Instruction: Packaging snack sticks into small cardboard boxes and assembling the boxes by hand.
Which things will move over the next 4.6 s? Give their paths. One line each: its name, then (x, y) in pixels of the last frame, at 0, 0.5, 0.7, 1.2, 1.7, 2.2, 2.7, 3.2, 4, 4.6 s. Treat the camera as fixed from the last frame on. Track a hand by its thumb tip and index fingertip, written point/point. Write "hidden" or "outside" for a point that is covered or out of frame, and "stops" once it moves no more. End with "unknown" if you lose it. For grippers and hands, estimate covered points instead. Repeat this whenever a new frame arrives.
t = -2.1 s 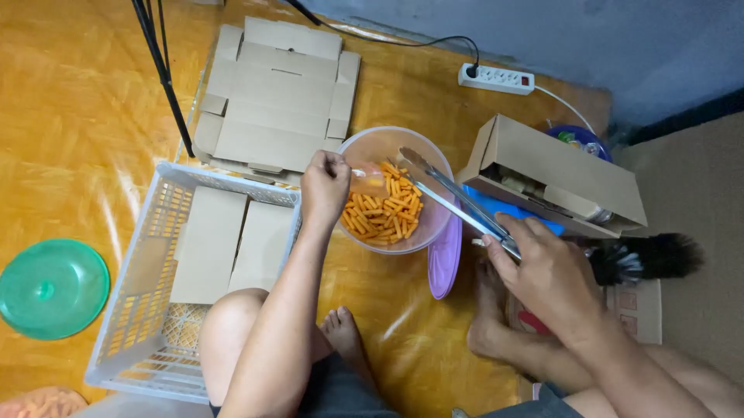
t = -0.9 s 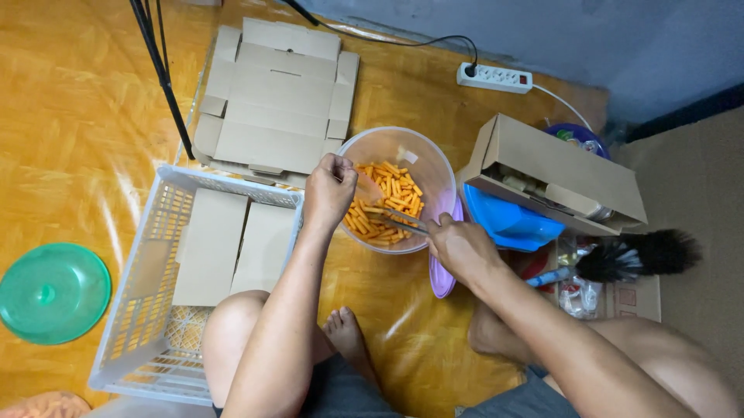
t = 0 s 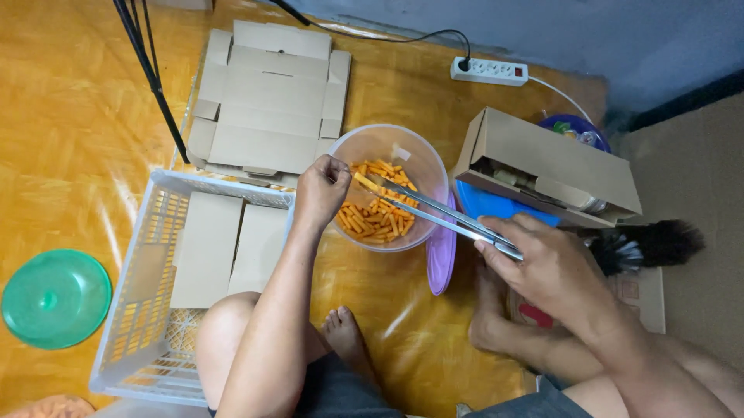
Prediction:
metal tongs: (444, 216) (425, 217) (438, 211) (435, 221) (425, 227) (438, 201) (432, 199) (439, 210) (442, 211) (445, 203)
left hand: (343, 171)/(345, 174) (358, 182)/(360, 180) (350, 177)/(351, 176) (347, 170)/(348, 170) (348, 171)/(349, 172) (341, 170)/(344, 170) (345, 172)/(350, 168) (343, 173)/(348, 169) (341, 170)/(345, 171) (342, 167)/(345, 168)
right hand: (482, 246)/(482, 219) (458, 253)/(462, 227) (476, 244)/(479, 216) (456, 244)/(470, 230) (436, 235)/(450, 237) (470, 218)/(470, 209) (472, 230)/(467, 209) (475, 236)/(469, 216) (484, 242)/(481, 213) (487, 240)/(489, 205)

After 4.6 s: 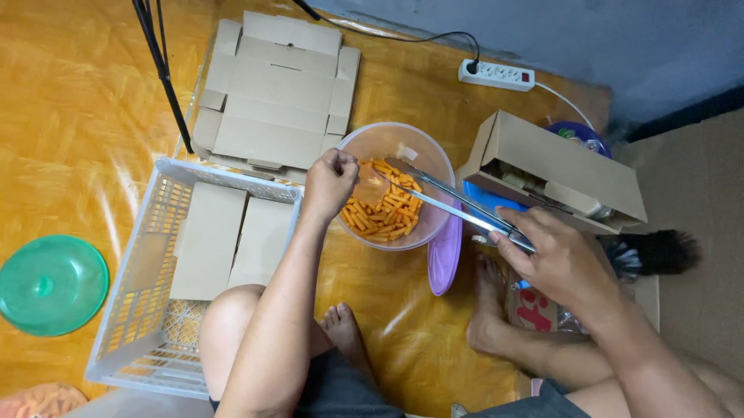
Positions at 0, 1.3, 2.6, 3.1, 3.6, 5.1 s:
metal tongs: (456, 203) (429, 216) (471, 213) (423, 229) (410, 225) (425, 216)
small clear bag of snack sticks: (370, 183) (371, 181) (368, 183) (370, 181) (370, 183) (376, 203)
left hand: (351, 163)/(354, 164) (349, 163)/(353, 161) (348, 165)/(351, 164) (348, 164)/(351, 163) (349, 166)/(353, 165) (367, 184)/(368, 179)
right hand: (497, 241)/(500, 207) (451, 235)/(458, 225) (515, 246)/(515, 222) (444, 249)/(447, 238) (426, 242)/(435, 239) (464, 257)/(472, 223)

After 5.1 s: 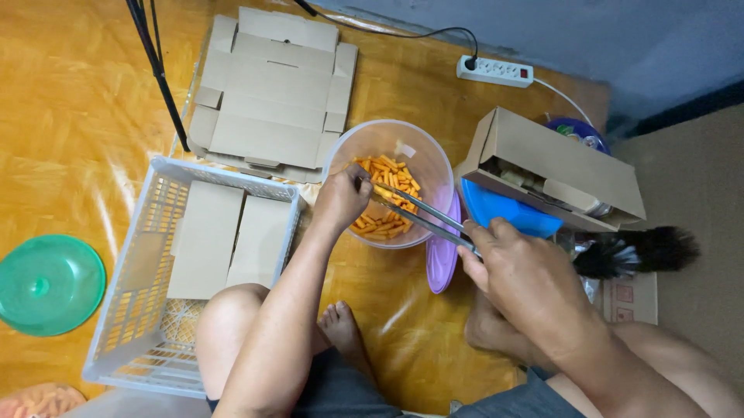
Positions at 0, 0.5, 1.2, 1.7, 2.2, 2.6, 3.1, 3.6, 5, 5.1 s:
metal tongs: (423, 215) (449, 205) (506, 91) (633, 44) outside outside outside (655, 0) (532, 134) (530, 133)
small clear bag of snack sticks: (374, 202) (375, 190) (433, 184) (545, 228) (656, 257) (625, 214) (555, 204) (538, 204) (538, 222) (538, 226)
assembled cardboard box: (553, 171) (553, 171) (553, 171) (553, 171) (553, 171) (553, 171) (553, 171) (553, 171) (531, 164) (531, 164)
left hand: (365, 183)/(366, 178) (358, 170)/(362, 171) (403, 160)/(409, 159) (539, 192)/(526, 173) (691, 193)/(660, 187) (653, 165)/(629, 155) (604, 168)/(600, 135) (568, 140)/(566, 141) (519, 205)/(509, 211) (523, 209)/(512, 212)
right hand: (463, 256)/(470, 221) (489, 242)/(497, 213) (498, 191)/(509, 182) (588, 200)/(576, 204) outside/(715, 199) (719, 167)/(686, 192) (612, 147)/(605, 162) (618, 155)/(608, 163) (555, 208)/(583, 159) (559, 202)/(585, 176)

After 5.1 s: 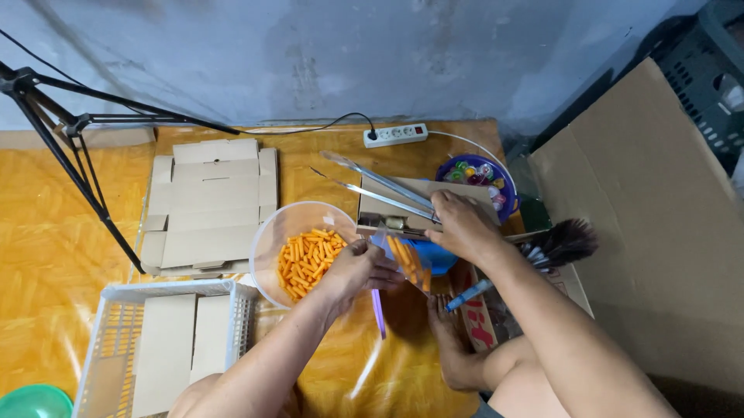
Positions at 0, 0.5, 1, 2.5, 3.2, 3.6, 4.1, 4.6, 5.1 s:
metal tongs: (386, 190) (393, 162) (393, 161) (394, 194) (395, 195) (395, 195) (442, 150) (487, 174) (489, 137)
small clear bag of snack sticks: (406, 260) (400, 223) (402, 207) hidden hidden hidden hidden hidden hidden
assembled cardboard box: (423, 207) (420, 206) (421, 204) (421, 209) (420, 209) (419, 208) (420, 210) (422, 209) (401, 171)
left hand: (387, 251)/(386, 254) (383, 231)/(386, 233) (398, 222)/(389, 218) (396, 237)/(376, 201) (404, 232)/(379, 202) (411, 237)/(410, 236) (407, 245)/(416, 238) (409, 243)/(416, 239) (407, 208)/(375, 216)
right hand: (427, 235)/(438, 210) (427, 207)/(445, 196) (426, 208)/(443, 197) (432, 236)/(440, 208) (431, 234)/(446, 219) (431, 235)/(448, 223) (458, 209)/(478, 195) (462, 206)/(486, 215) (445, 167)/(471, 180)

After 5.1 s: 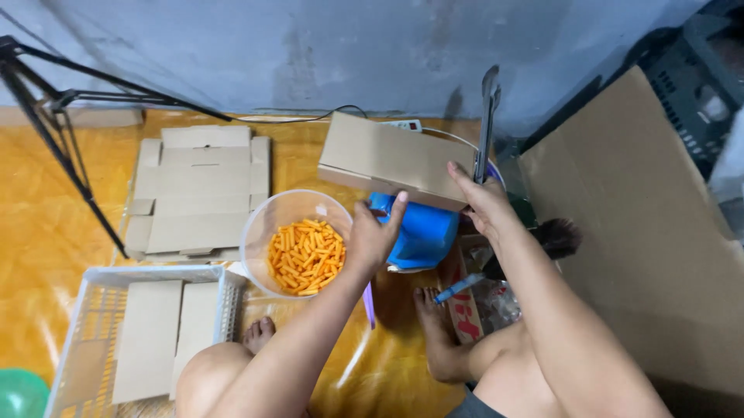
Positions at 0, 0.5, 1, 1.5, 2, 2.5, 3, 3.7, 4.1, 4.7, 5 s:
metal tongs: (485, 130) (432, 113) (465, 129) (474, 153) (441, 104) (418, 108) (426, 108) (407, 110) (420, 110) (570, 143) (549, 296)
assembled cardboard box: (398, 161) (311, 131) (13, 248) (160, 351) (201, 337) (197, 337) (165, 334) stops
flat cardboard box blank: (199, 192) (199, 192) (199, 192) (199, 192) (199, 192) (199, 192) (199, 192) (196, 177) (193, 170) hidden hidden
left hand: (403, 196)/(370, 204) (317, 154)/(303, 150) outside (138, 352)/(134, 348) (179, 337)/(185, 335) (168, 323)/(161, 323) (231, 238)/(230, 231) (241, 231)/(240, 223) (229, 216)/(235, 210) unknown
right hand: (442, 157)/(465, 172) (421, 139)/(418, 152) (474, 136)/(456, 161) (471, 155)/(464, 166) (458, 153)/(452, 172) (444, 150)/(433, 160) (446, 143)/(434, 155) (427, 141)/(420, 150) (441, 140)/(430, 154) (588, 139)/(546, 156) (568, 337)/(567, 358)

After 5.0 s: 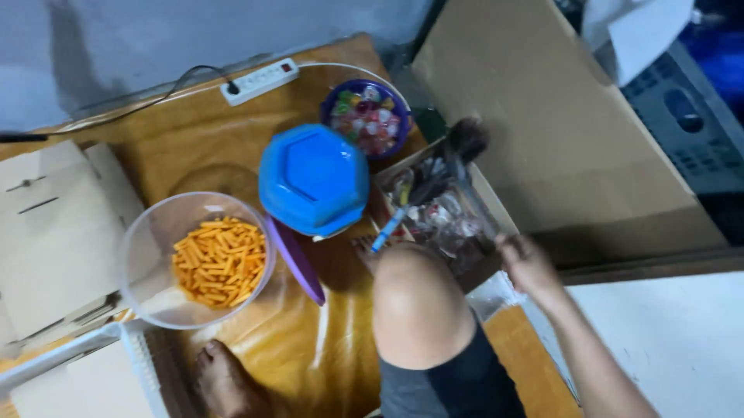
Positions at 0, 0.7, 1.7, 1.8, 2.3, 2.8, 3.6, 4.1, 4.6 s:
metal tongs: (474, 203) (460, 237) hidden hidden hidden hidden hidden hidden hidden
flat cardboard box blank: hidden (65, 106) outside outside outside outside (84, 201) (183, 79) (120, 124)
purple round lid: (295, 261) (295, 261) (292, 277) (298, 305) (195, 323) (191, 264) (153, 317) stops
left hand: (219, 353)/(217, 350) outside outside outside outside outside (256, 373)/(274, 335) outside (27, 233)/(16, 220)
right hand: (501, 236)/(505, 254) (466, 254)/(461, 232) (292, 274)/(305, 275) (285, 285)/(299, 285) (193, 378)/(196, 381) (232, 325)/(219, 315) (272, 107)/(264, 101) (348, 64)/(331, 33) (358, 77)/(319, 88)

